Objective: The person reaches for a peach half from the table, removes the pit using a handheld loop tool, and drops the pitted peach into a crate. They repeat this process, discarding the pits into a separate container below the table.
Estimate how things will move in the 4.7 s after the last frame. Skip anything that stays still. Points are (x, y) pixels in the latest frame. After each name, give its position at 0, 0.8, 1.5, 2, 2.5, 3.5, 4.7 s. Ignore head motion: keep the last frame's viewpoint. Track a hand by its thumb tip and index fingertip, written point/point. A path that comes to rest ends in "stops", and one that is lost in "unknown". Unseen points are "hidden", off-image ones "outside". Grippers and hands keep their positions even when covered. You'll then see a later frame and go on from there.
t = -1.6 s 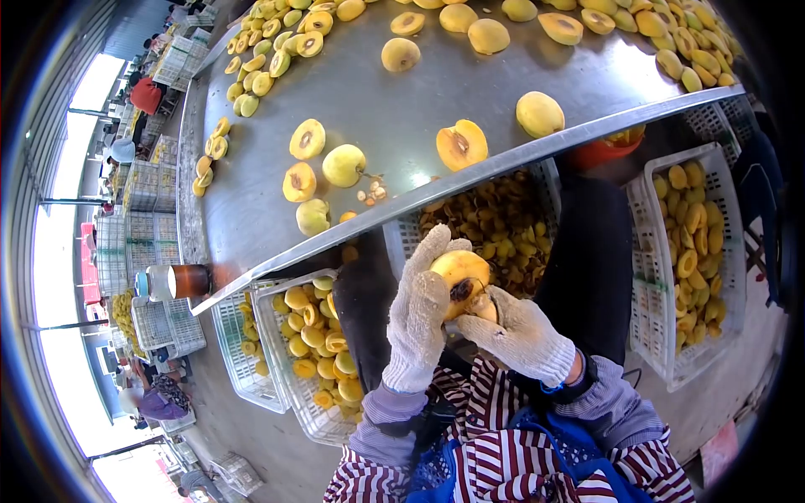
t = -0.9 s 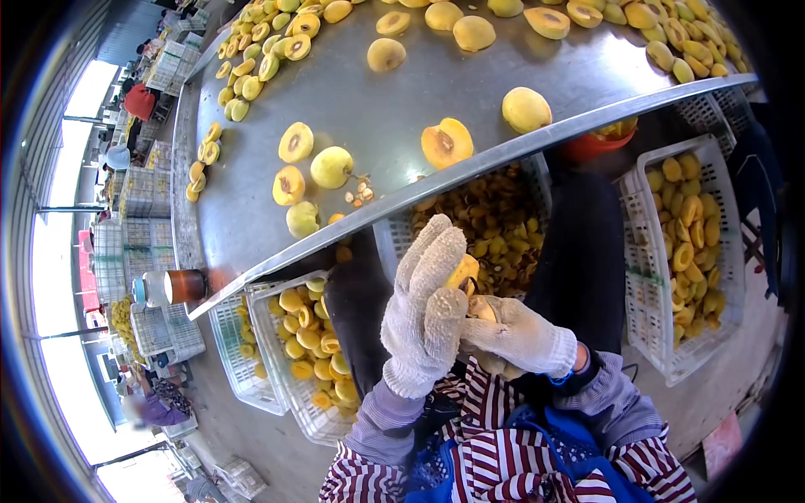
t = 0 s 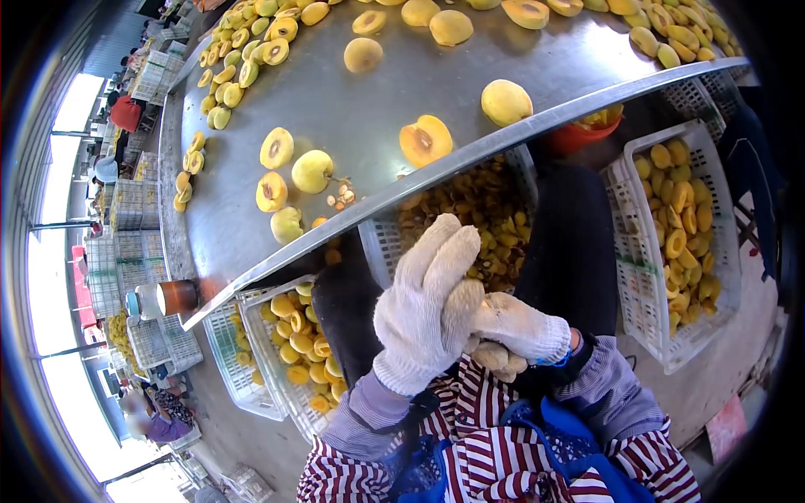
loop pitting tool with wooden handle: (484, 306) (484, 307) (483, 309) (479, 334) (446, 313) (468, 316) (440, 300)
yellow peach half: (464, 269) (479, 282) (487, 283) (452, 283) (431, 292) (289, 324) hidden
left hand: (472, 275)/(473, 234) (501, 282)/(503, 241) (444, 238)/(496, 224) (409, 238)/(463, 229) (395, 282)/(418, 245) (267, 316)/(272, 302) (267, 194)/(259, 182)
right hand: (456, 311)/(465, 343) (474, 309)/(485, 362) (490, 304)/(489, 352) (484, 352)/(493, 372) (423, 330)/(439, 352) (470, 307)/(455, 342) (432, 319)/(430, 321)

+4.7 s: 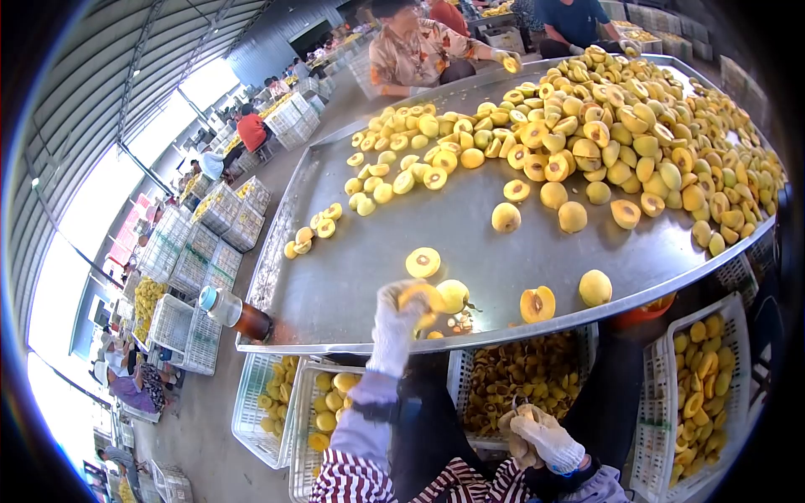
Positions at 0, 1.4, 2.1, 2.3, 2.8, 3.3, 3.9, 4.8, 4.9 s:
loop pitting tool with wooden handle: (521, 410) (515, 421) (526, 428) (529, 426) (537, 452) (512, 429) (523, 414) (549, 418) (549, 416)
yellow peach half: (419, 301) (502, 398) (536, 405) (536, 410) (532, 393) hidden hidden hidden hidden
small greenish peach half: (424, 319) (424, 319) (424, 319) (424, 319) (424, 319) (424, 319) (505, 365) (560, 386) (560, 384)
left hand: (424, 299)/(417, 286) (480, 381)/(503, 367) (537, 395)/(541, 377) (546, 387)/(543, 389) (519, 356)/(550, 369) (395, 355)/(386, 344) (480, 351)/(510, 335) (553, 395)/(556, 371) (549, 386)/(557, 364)
right hand: (514, 420)/(506, 424) (494, 431)/(504, 422) (505, 439)/(499, 452) (515, 433)/(510, 453) (533, 454)/(520, 465) (501, 439)/(495, 442) (505, 425)/(502, 427) (533, 422)/(525, 432) (533, 421)/(522, 431)

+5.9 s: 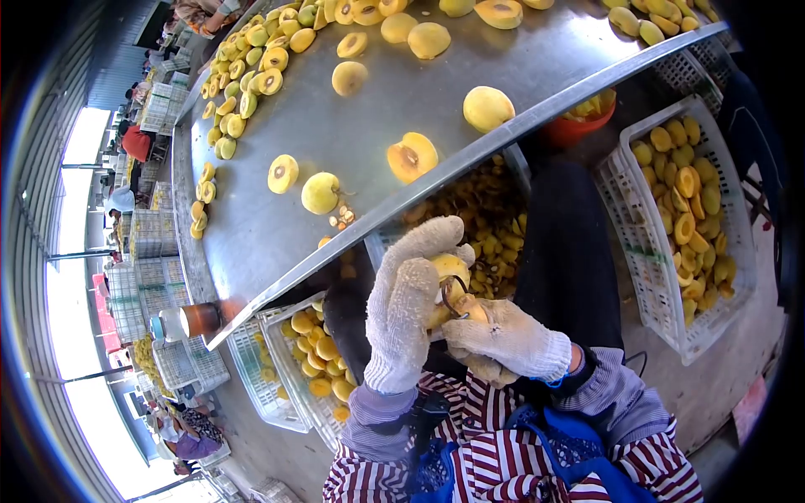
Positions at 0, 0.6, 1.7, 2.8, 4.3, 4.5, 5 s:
small greenish peach half: (448, 282) hidden (476, 299) hidden hidden hidden hidden
pale greenish-yellow peach half: (321, 192) (321, 192) (321, 192) (323, 193) (449, 289) (454, 288) (465, 267)
left hand: (419, 267)/(443, 231) (469, 268)/(473, 246) (441, 251)/(491, 249) (284, 197)/(314, 170) (469, 325)/(437, 251) (477, 314)/(456, 254) (453, 273)/(453, 232)
right hand: (443, 327)/(443, 338) (458, 332)/(467, 362) (483, 324)/(501, 371) (437, 326)/(439, 325) (454, 326)/(461, 350) (459, 318)/(469, 353) (460, 314)/(477, 352)

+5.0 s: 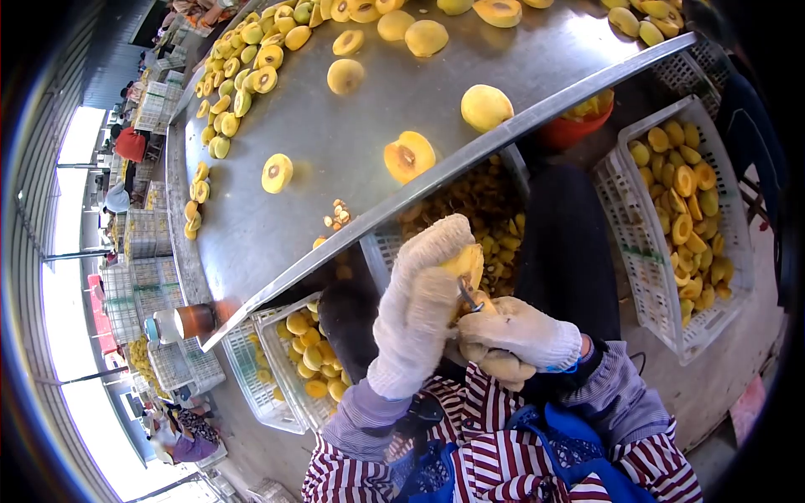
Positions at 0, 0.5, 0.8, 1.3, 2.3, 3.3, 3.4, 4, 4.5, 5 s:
loop pitting tool with wooden handle: (477, 302) (474, 324) (478, 326) (471, 321) hidden (451, 286) (453, 287) (467, 291) (458, 295) (467, 301)
pale greenish-yellow peach half: (464, 270) (472, 292) (498, 293) (482, 293) (375, 389) hidden hidden hidden hidden hidden
large orange-yellow peach half: (409, 157) (409, 157) (409, 157) (409, 157) (409, 157) (409, 157) (409, 157) (392, 251) (434, 275) (443, 279)
left hand: (453, 277)/(453, 234) (490, 297)/(491, 252) (497, 304)/(509, 261) (426, 260)/(479, 231) (425, 375)/(402, 327) (373, 208)/(360, 165) (402, 164)/(385, 126) (380, 239)/(385, 205) (387, 274)/(412, 232) (401, 285)/(425, 227)
right hand: (459, 318)/(476, 356) (499, 326)/(546, 357) (486, 332)/(509, 381) (482, 320)/(472, 362) (420, 380)/(437, 376) (451, 296)/(449, 299) (450, 297)/(449, 295) (449, 316)/(457, 296) (438, 324)/(456, 284) (445, 327)/(454, 296)

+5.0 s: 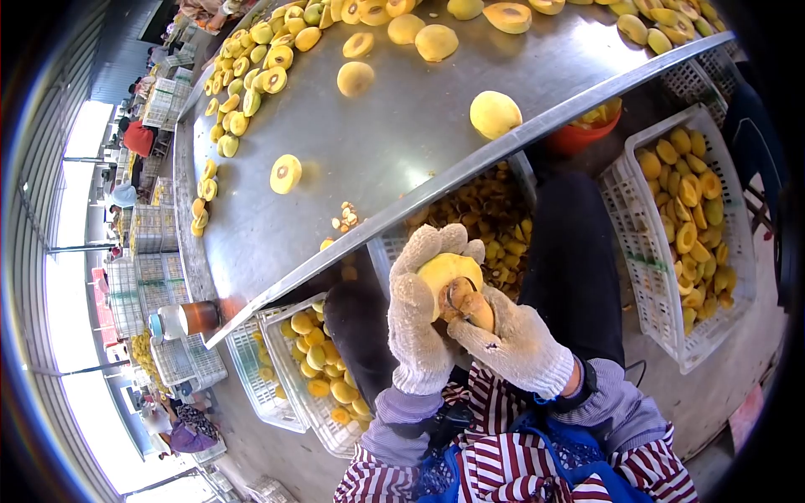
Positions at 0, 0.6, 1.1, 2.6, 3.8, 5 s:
loop pitting tool with wooden handle: (472, 306) (489, 325) (475, 339) (458, 312) (484, 316) (484, 318)
large orange-yellow peach half: (449, 284) (449, 307) (438, 283) hidden hidden hidden
pale yellow peach half: (286, 174) (286, 174) (286, 174) (389, 280) (460, 289) (498, 288)
left hand: (408, 290)/(432, 232) (496, 292)/(496, 255) (396, 243)/(439, 227) (381, 281)/(380, 237) (479, 281)/(461, 237) (490, 274)/(504, 249)
right hand: (450, 331)/(459, 300) (486, 347)/(490, 389) (491, 344)/(494, 368) (434, 331)/(455, 315) (463, 328)/(462, 349) (491, 324)/(491, 350)

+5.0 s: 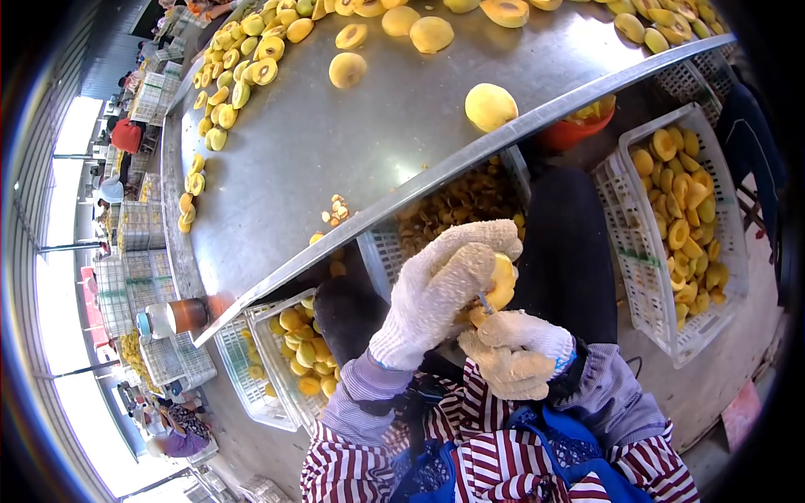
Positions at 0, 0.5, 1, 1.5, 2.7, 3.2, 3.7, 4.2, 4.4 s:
loop pitting tool with wooden handle: (483, 313) (483, 311) (479, 314) (473, 312) (487, 293) (483, 298) (485, 301) (474, 300) (475, 299)
pale yellow peach half: (498, 282) (486, 282) (464, 285) hidden hidden hidden hidden hidden hidden
large yellow peach half: (491, 107) (491, 107) (491, 107) (491, 107) (444, 257) (466, 272) (427, 274) (449, 275) (460, 272)
left hand: (492, 267)/(504, 242) (465, 261)/(485, 224) (413, 247)/(470, 221) (287, 329)/(279, 320) (395, 235)/(442, 211) (431, 250)/(458, 222) (421, 278)/(422, 234) (406, 272)/(426, 229) (429, 287)/(433, 235)
right hand: (490, 319)/(490, 346) (483, 325)/(504, 360) (503, 328)/(511, 351) (461, 340)/(491, 371) (459, 313)/(457, 317) (457, 322)/(452, 319) (458, 318)/(459, 321) (450, 320)/(451, 321) (451, 323)/(452, 325)

